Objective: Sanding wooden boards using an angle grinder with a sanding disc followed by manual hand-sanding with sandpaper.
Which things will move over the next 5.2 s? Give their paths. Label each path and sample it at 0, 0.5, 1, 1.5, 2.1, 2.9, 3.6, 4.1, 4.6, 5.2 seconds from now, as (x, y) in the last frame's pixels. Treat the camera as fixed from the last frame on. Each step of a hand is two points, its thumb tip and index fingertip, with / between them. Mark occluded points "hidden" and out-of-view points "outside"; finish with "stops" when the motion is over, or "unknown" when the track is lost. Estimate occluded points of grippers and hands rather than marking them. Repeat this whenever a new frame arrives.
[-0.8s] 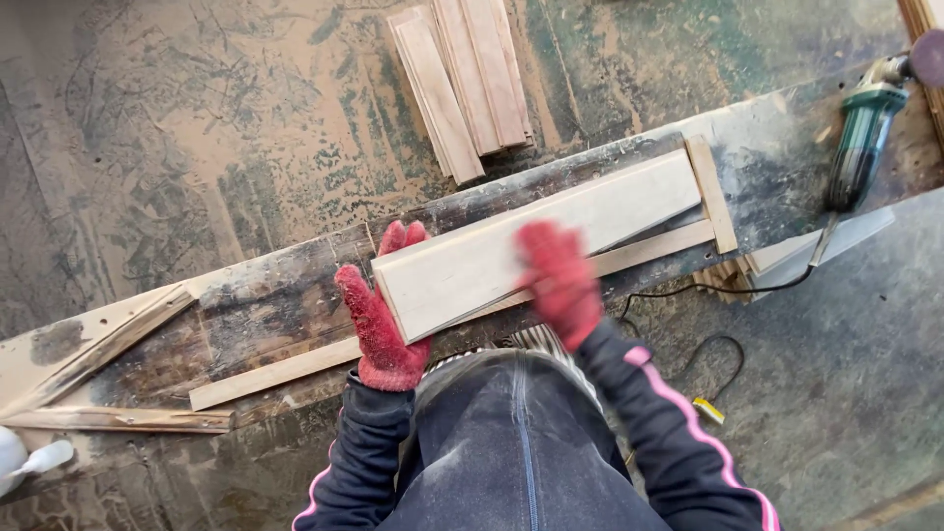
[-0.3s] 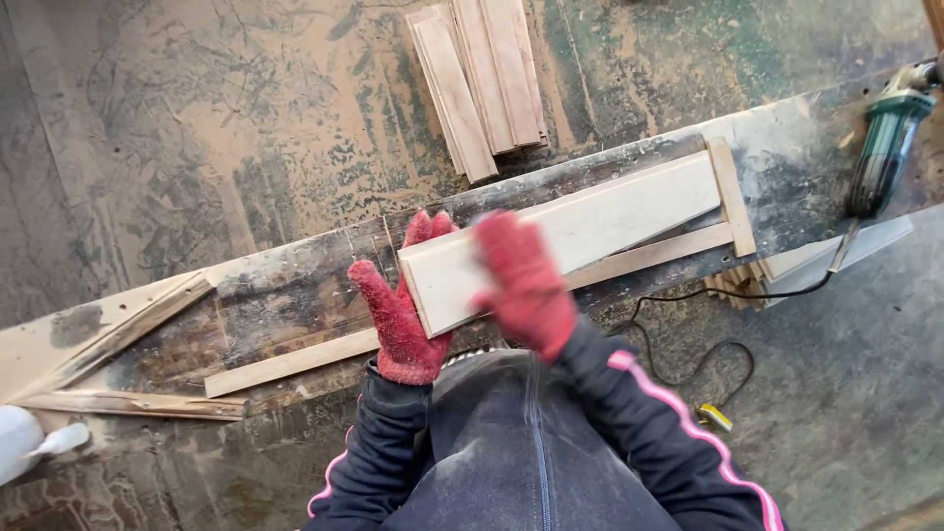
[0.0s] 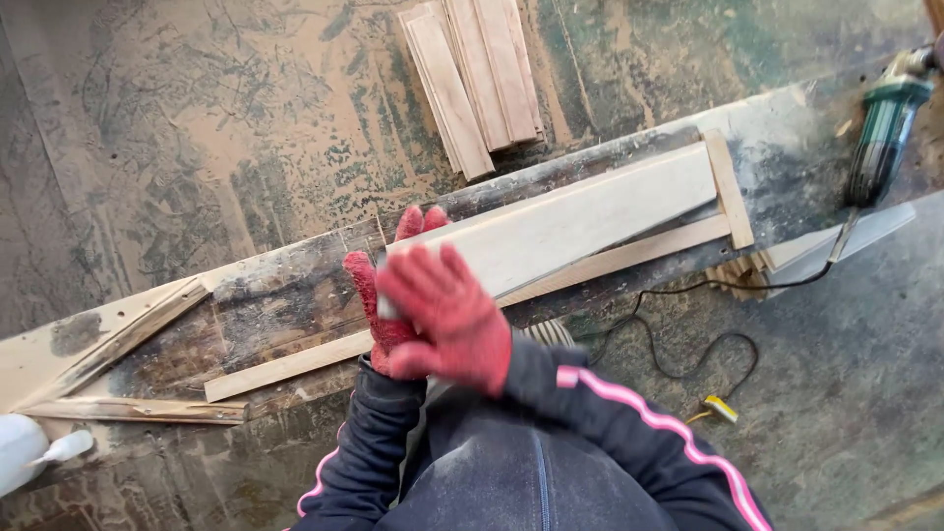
long pale wooden board: (549, 230) (563, 239) (564, 228) (559, 227) (562, 206) (562, 201) (548, 206) (546, 207) (547, 209) (554, 212)
small piece of sandpaper: (389, 299) (414, 305) (437, 311) (560, 239) (656, 182) (678, 170) (670, 171) (615, 210) hidden hidden
left hand: (344, 260)/(417, 212) (349, 272)/(413, 213) (354, 254)/(413, 207) (387, 259)/(407, 213) (410, 227)/(414, 202) (432, 224)/(426, 199) (414, 230)/(410, 205) (416, 233)/(412, 206) (403, 239)/(406, 212) (365, 241)/(405, 210)
right hand: (400, 379)/(390, 272) (462, 317)/(465, 233) (447, 377)/(428, 279) (543, 233)/(553, 184) (641, 198)/(647, 169) (674, 185)/(675, 161) (677, 193)/(670, 171) (619, 223)/(627, 189) (584, 219)/(587, 171) (539, 239)/(531, 195)

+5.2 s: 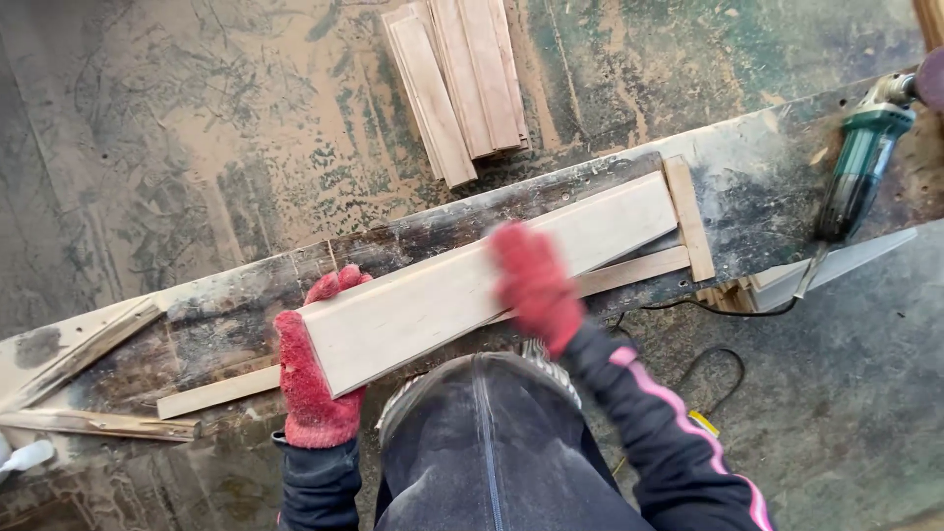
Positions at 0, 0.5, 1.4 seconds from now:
right hand: (493, 293)/(484, 247) (547, 261)/(545, 223) (349, 426)/(331, 332)

